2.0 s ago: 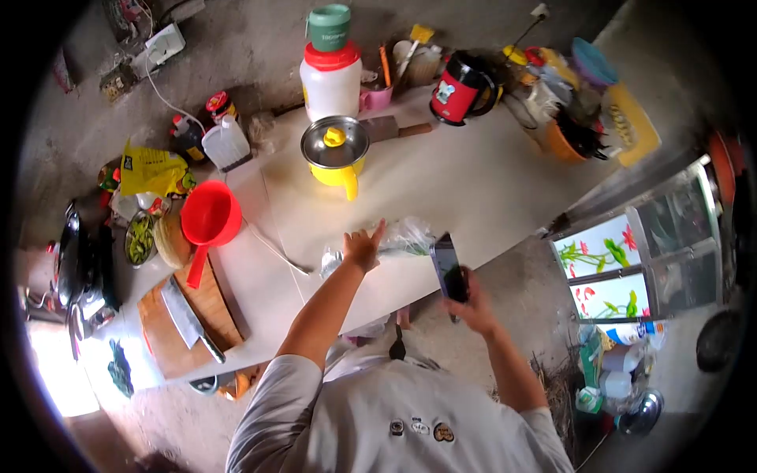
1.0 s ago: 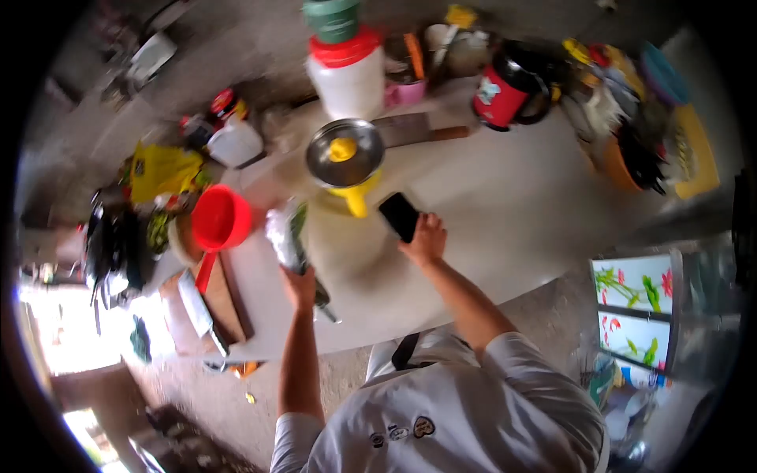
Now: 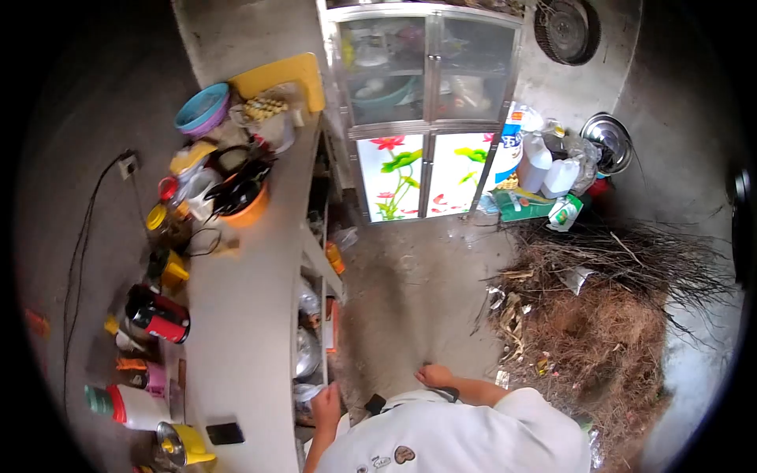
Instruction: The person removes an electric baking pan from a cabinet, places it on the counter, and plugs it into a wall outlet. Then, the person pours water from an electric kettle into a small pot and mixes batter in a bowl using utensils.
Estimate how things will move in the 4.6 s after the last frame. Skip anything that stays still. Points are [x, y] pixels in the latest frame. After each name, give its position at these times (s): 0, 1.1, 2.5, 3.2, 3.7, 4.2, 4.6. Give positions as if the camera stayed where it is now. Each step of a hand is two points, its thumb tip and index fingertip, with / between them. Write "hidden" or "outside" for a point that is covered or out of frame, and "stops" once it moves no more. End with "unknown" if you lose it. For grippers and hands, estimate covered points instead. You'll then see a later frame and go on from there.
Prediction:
cabinet door with lotus flower and stems: [392, 177] [392, 177] [385, 188] [351, 192] [340, 198] stops
cabinet door with red fish and leaf: [459, 173] [452, 156] [427, 135] [456, 164] [476, 173] stops
left hand: [335, 385]/[334, 393] [408, 186]/[398, 183] [414, 169]/[396, 173] [346, 190]/[329, 191] [329, 204]/[317, 194] [323, 210]/[308, 201] [331, 199]/[317, 191]
right hand: [417, 373]/[423, 376] [429, 170]/[428, 164] [422, 206]/[416, 200] [413, 192]/[415, 195] [409, 177]/[417, 179] [417, 179]/[419, 183] [405, 178]/[407, 179]

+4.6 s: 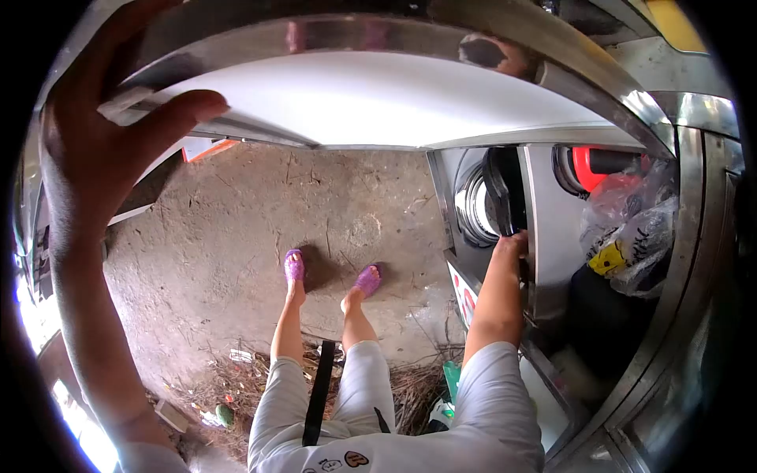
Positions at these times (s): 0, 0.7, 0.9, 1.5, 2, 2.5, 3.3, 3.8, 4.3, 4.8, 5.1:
cabinet door with lotus flower and stems: [378, 95] [404, 104] [408, 103] [405, 102] [424, 119] [410, 128] [421, 222] [421, 222] [421, 222] [430, 227] [511, 210]
cabinet door with red fish and leaf: [479, 310] [479, 310] [479, 310] [479, 310] [479, 310] [479, 310] [479, 310] [511, 467] outside hidden hidden
black electric baking pan: [505, 193] [484, 208] [482, 212] [442, 239] [362, 316] [279, 456] hidden outside hidden hidden hidden
left hand: [181, 109]/[176, 8] [196, 115]/[169, 1] [200, 113]/[171, 3] [203, 99]/outside [188, 158]/[150, 33] [189, 300]/[114, 105] unknown
right hand: [524, 233]/[522, 234] [509, 256]/[516, 255] [503, 263]/[513, 268] [467, 296]/[492, 291] [401, 372]/[434, 354] outside unknown

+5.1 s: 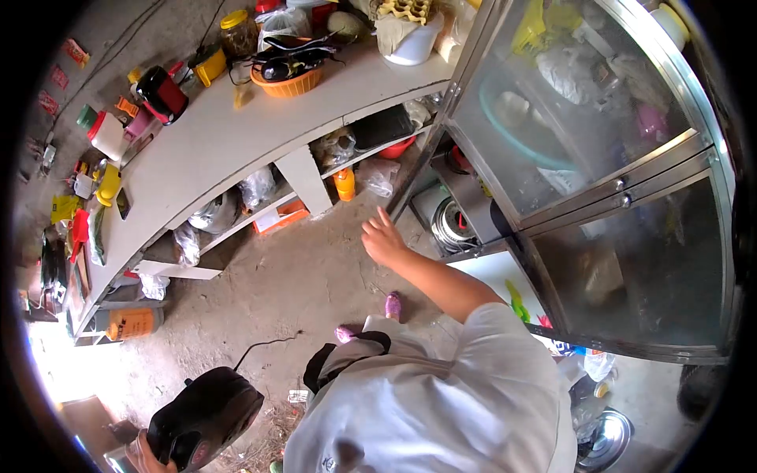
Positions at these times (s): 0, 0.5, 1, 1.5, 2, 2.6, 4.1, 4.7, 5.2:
cabinet door with lotus flower and stems: [414, 171] [445, 200] [448, 203] [449, 195] stops
black electric baking pan: [206, 420] [218, 369] [205, 325] [194, 328] [167, 337] [141, 271] [184, 161] [172, 162] [172, 162]
left hand: [173, 458]/[146, 430] [174, 408]/[153, 384] [152, 363]/[132, 348] [153, 411]/[133, 404] [131, 405]/[121, 403] [129, 334]/[130, 339] [170, 222]/[183, 226] [149, 272]/[151, 264] [108, 274]/[109, 274]
right hand: [370, 242]/[372, 240] [476, 254]/[477, 245] [495, 257]/[492, 240] [284, 254]/[279, 272] [182, 266]/[192, 286] [101, 187]/[124, 198] [150, 117]/[163, 105] [154, 123]/[159, 119] [147, 100]/[154, 88]

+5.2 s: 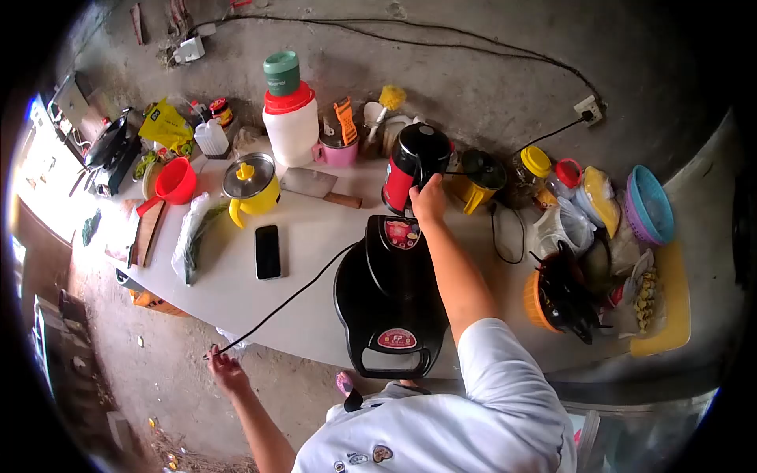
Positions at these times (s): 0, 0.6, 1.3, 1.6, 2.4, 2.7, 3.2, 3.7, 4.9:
red and black electric kettle: [415, 168] [409, 156] stops
black kettle cord with plug: [587, 116] [587, 116] [587, 116] [589, 114] [587, 119] [562, 138] [474, 297] [499, 344] [499, 344]
left hand: [211, 354]/[210, 349] [214, 360]/[215, 347] [335, 317]/[333, 306] [347, 311]/[341, 301] [368, 311]/[367, 303] [385, 310]/[381, 302] [450, 319]/[453, 305] [499, 292]/[501, 275] [392, 244]/[374, 225]
right hand: [414, 185]/[434, 179] [398, 167]/[415, 163] [575, 131]/[581, 129] [587, 114]/[590, 119] [583, 117]/[588, 123] [562, 144]/[568, 141] [485, 294]/[478, 284] [531, 211]/[516, 219] [597, 121]/[592, 115]

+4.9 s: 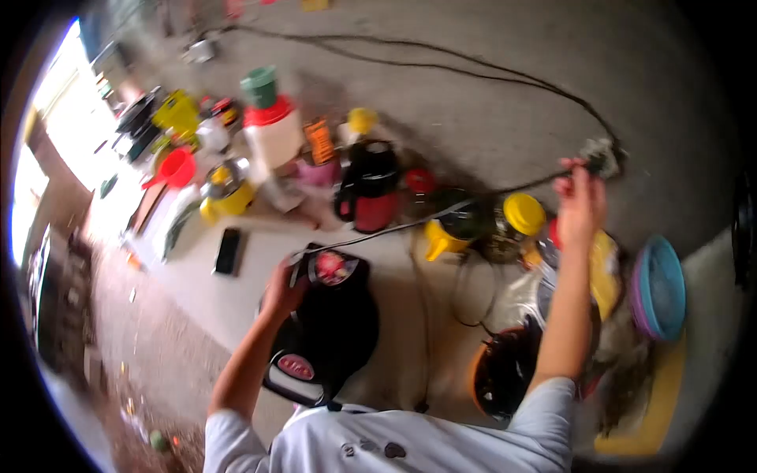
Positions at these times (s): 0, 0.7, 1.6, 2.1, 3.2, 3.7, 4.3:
black electric baking pan: [322, 325] [309, 324] [343, 323] [356, 325] [366, 324] [367, 325] [379, 331]
left hand: [304, 276]/[293, 254] [261, 377]/[265, 383] [293, 378]/[297, 373] [310, 376]/[318, 379] [311, 369]/[313, 366] [309, 371]/[313, 371] [271, 382]/[278, 393]
right hand: [582, 172]/[577, 163] [569, 149]/[559, 155] [601, 178]/[599, 189] [593, 171]/[593, 180] [593, 163]/[595, 173] [495, 230]/[498, 236] [283, 391]/[300, 399]

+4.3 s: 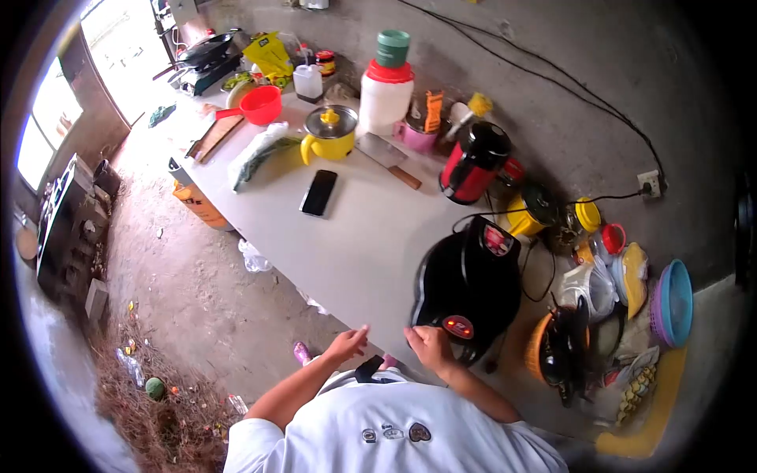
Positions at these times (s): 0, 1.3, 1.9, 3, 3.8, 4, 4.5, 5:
black smartphone: [318, 193] [323, 190] [271, 172] [274, 182] stops
small yellow pot with steel interior: [330, 134] [330, 134] [330, 134] [333, 130] [348, 138] [356, 159] [351, 163] [331, 185]
glass lid with yellow knob: [330, 121] [330, 121] [330, 121] [315, 188] [312, 175] stops
left hand: [365, 328]/[363, 343] [221, 236]/[225, 235] [260, 154]/[265, 154] [318, 149]/[318, 152] [320, 161]/[326, 158] [329, 181]/[331, 182] [326, 188]/[327, 188] [300, 210]/[297, 209]
right hand: [407, 330]/[416, 341] [301, 195]/[328, 173] [257, 186]/[278, 163] [316, 186]/[322, 189] [463, 151]/[476, 160] [465, 151]/[475, 158] [475, 154]/[482, 156] [464, 166]/[471, 169]

